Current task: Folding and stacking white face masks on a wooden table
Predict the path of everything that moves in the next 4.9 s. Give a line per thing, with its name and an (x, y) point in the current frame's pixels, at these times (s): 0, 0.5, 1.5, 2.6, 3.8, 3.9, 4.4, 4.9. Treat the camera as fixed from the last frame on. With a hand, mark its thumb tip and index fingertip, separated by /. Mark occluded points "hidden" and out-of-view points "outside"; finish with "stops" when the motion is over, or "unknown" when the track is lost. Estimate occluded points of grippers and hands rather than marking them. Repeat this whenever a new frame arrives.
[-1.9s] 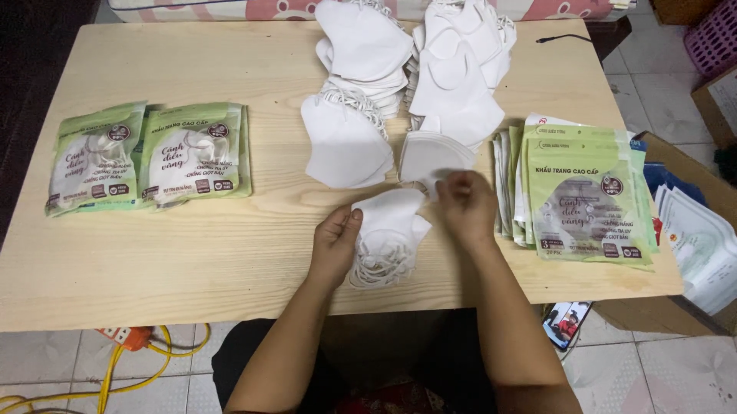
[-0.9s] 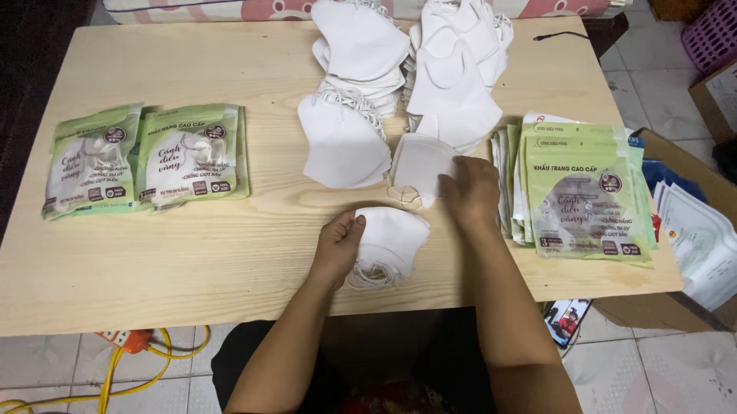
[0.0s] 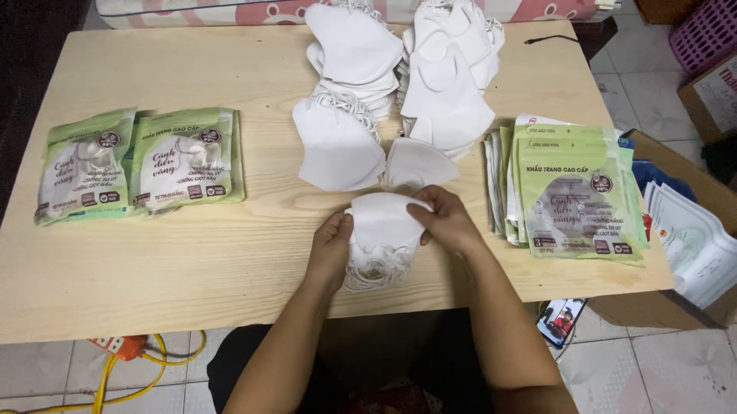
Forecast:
stack of white face masks: (381, 241) (380, 241) (383, 244) (383, 244) (386, 250) (386, 250) (385, 247) (398, 253)
white face mask: (446, 103) (446, 103) (446, 103) (446, 103) (434, 88) (435, 86) (439, 224) (401, 243)
left hand: (348, 214)/(361, 213) (349, 210)/(359, 206) (359, 218)/(369, 211) (363, 230)/(356, 198) (362, 222)/(369, 223) (358, 221)/(367, 219) (367, 223)/(376, 214) (372, 227)/(388, 225)
right hand: (412, 207)/(415, 201) (401, 214)/(403, 209) (460, 172)/(465, 169) (442, 170)/(447, 167) (450, 99)/(456, 108) (453, 97)/(460, 110) (449, 203)/(444, 195) (397, 228)/(396, 221)

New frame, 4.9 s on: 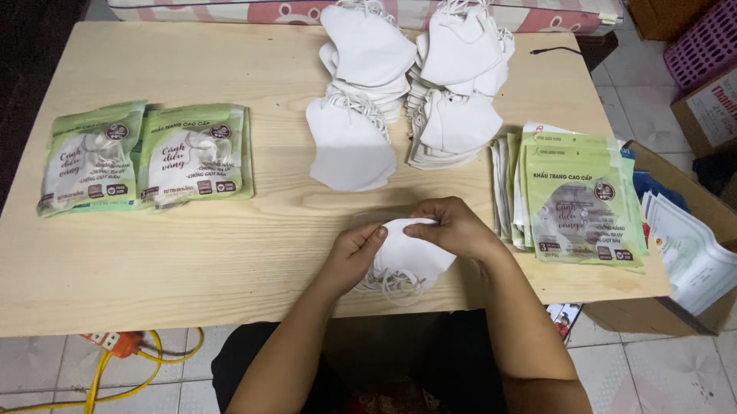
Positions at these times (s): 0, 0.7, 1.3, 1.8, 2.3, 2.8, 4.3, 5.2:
stack of white face masks: (408, 258) (400, 250) (398, 251) (399, 253) (400, 255) (397, 255) stops
small bundle of white face masks: (454, 129) (454, 129) (447, 125) (445, 147) (438, 169) (451, 172) (441, 171) (441, 171)
white face mask: hidden hidden hidden hidden hidden hidden (444, 157) (398, 239)
left hand: (382, 231)/(398, 229) (372, 223)/(384, 223) (372, 223)/(384, 224) (375, 225)/(386, 226) (378, 228)/(388, 231) (371, 228)/(382, 227) (368, 223)/(378, 220) (372, 223)/(378, 221)
right hand: (407, 232)/(405, 225) (465, 135)/(480, 145) (453, 125)/(492, 143) (459, 155)/(489, 140) (448, 160)/(426, 130) (471, 152)/(469, 142) (454, 168)/(471, 134) (409, 222)/(411, 218)

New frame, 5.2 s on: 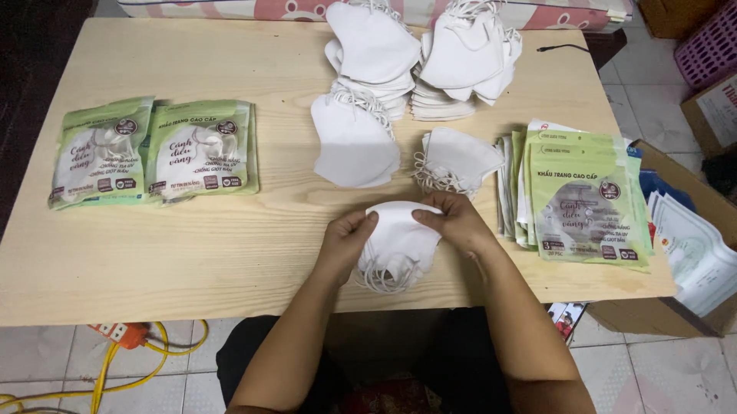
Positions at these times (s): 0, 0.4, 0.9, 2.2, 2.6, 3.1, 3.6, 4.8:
white face mask: (462, 155) (462, 155) (449, 153) (403, 227) hidden hidden hidden hidden
white face mask: hidden hidden hidden (451, 152) (451, 152) (442, 155) (409, 220) hidden
left hand: (377, 216)/(383, 215) (372, 220)/(380, 219) (373, 217)/(381, 212) (368, 212)/(379, 207) (367, 217)/(372, 208) (370, 215)/(377, 206) (362, 209)/(374, 198) (369, 212)/(377, 203)
right hand: (413, 216)/(415, 212) (458, 157)/(474, 131) (470, 149)/(472, 141) (415, 207)/(411, 200) (453, 162)/(455, 155) (462, 159)/(468, 143) (427, 204)/(432, 197) (456, 160)/(471, 128)

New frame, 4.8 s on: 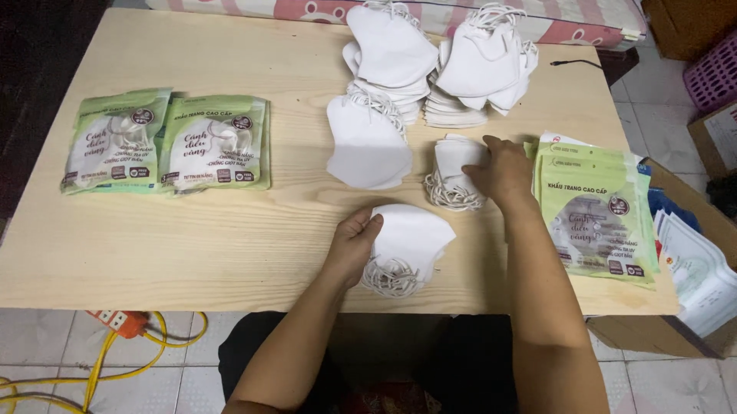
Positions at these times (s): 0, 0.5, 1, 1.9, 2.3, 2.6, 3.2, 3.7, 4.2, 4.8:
white face mask: (459, 160) (457, 161) (461, 164) (413, 238) hidden hidden hidden hidden hidden hidden
white face mask: hidden hidden hidden (465, 161) (465, 161) (465, 161) (460, 162) (465, 222) (418, 240) (427, 241)
left hand: (382, 216)/(389, 208) (381, 215)/(389, 208) (383, 216)/(391, 208) (382, 218)/(388, 208) (382, 219)/(389, 208) (384, 228)/(380, 196) (382, 226)/(395, 215) (384, 215)/(393, 216) (381, 214)/(395, 221) (380, 211)/(393, 227)
right hand: (469, 170)/(485, 139) (466, 172)/(481, 148) (488, 157)/(493, 151) (427, 218)/(429, 207) (470, 168)/(490, 137) (467, 171)/(485, 142) (475, 164)/(486, 151) (486, 196)/(487, 182) (431, 224)/(434, 215) (441, 222)/(443, 209)

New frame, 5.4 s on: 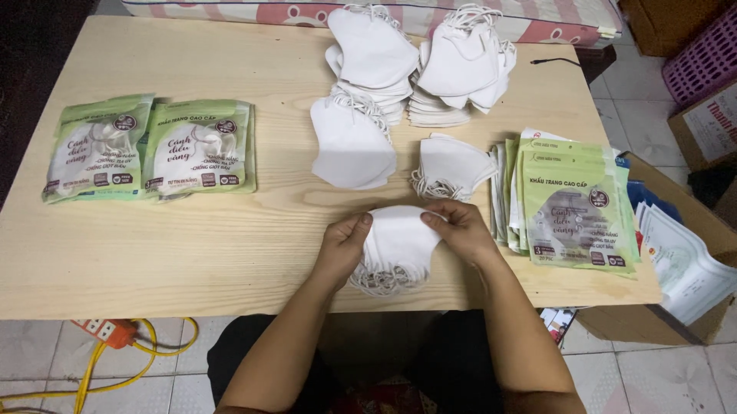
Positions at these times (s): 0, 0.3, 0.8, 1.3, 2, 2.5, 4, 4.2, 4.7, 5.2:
stack of white face masks: (396, 246) (388, 251) (395, 251) (395, 253) (391, 253) (381, 257) (395, 251) (389, 245) (432, 203) (432, 187)
white face mask: (402, 236) (426, 233) (400, 242) hidden hidden hidden hidden hidden hidden hidden
white face mask: hidden hidden (452, 160) (452, 160) (442, 159) (428, 216) (398, 239) (388, 228) (372, 220) (383, 243)
left hand: (367, 215)/(382, 225) (362, 217)/(377, 225) (375, 220)/(388, 223) (371, 220)/(383, 218) (369, 219)/(380, 221) (369, 226)/(380, 217) (368, 216)/(371, 217) (352, 209)/(360, 209) (327, 203)/(336, 203) (363, 216)/(372, 213)
right hand: (423, 216)/(424, 209) (442, 211)/(444, 199) (415, 224)/(418, 214) (455, 174)/(473, 140) (460, 167)/(466, 148) (451, 192)/(455, 177) (418, 211)/(418, 206) (388, 253)/(404, 215) (433, 223)/(449, 168) (436, 198)/(445, 166)

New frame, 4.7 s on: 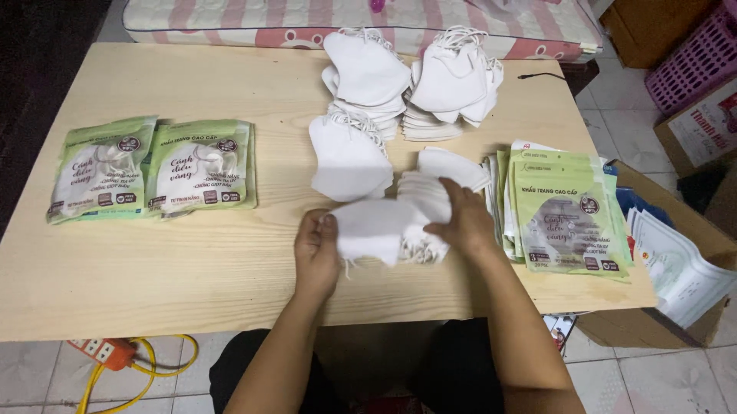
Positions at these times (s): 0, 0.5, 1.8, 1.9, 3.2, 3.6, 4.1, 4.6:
stack of white face masks: (426, 213) (425, 197) (435, 180) stops
white face mask: (368, 230) (380, 253) (388, 247) (388, 247) (374, 241) (364, 246) (367, 252) (372, 250)
white face mask: hidden hidden (436, 201) (436, 201) (434, 210) (401, 249) (395, 253) (390, 245)
left hand: (325, 215)/(334, 215) (360, 227)/(369, 224) (366, 226)/(379, 223) (371, 231)/(380, 226) (357, 227)/(367, 218) (357, 227)/(367, 222) (361, 230)/(374, 230) (363, 233)/(372, 226)
right hand: (429, 232)/(442, 179) (431, 208)/(438, 177) (404, 225)/(400, 220) (404, 225)/(400, 222) (471, 193)/(472, 191) (411, 230)/(416, 213) (402, 231)/(404, 222) (411, 224)/(415, 214)

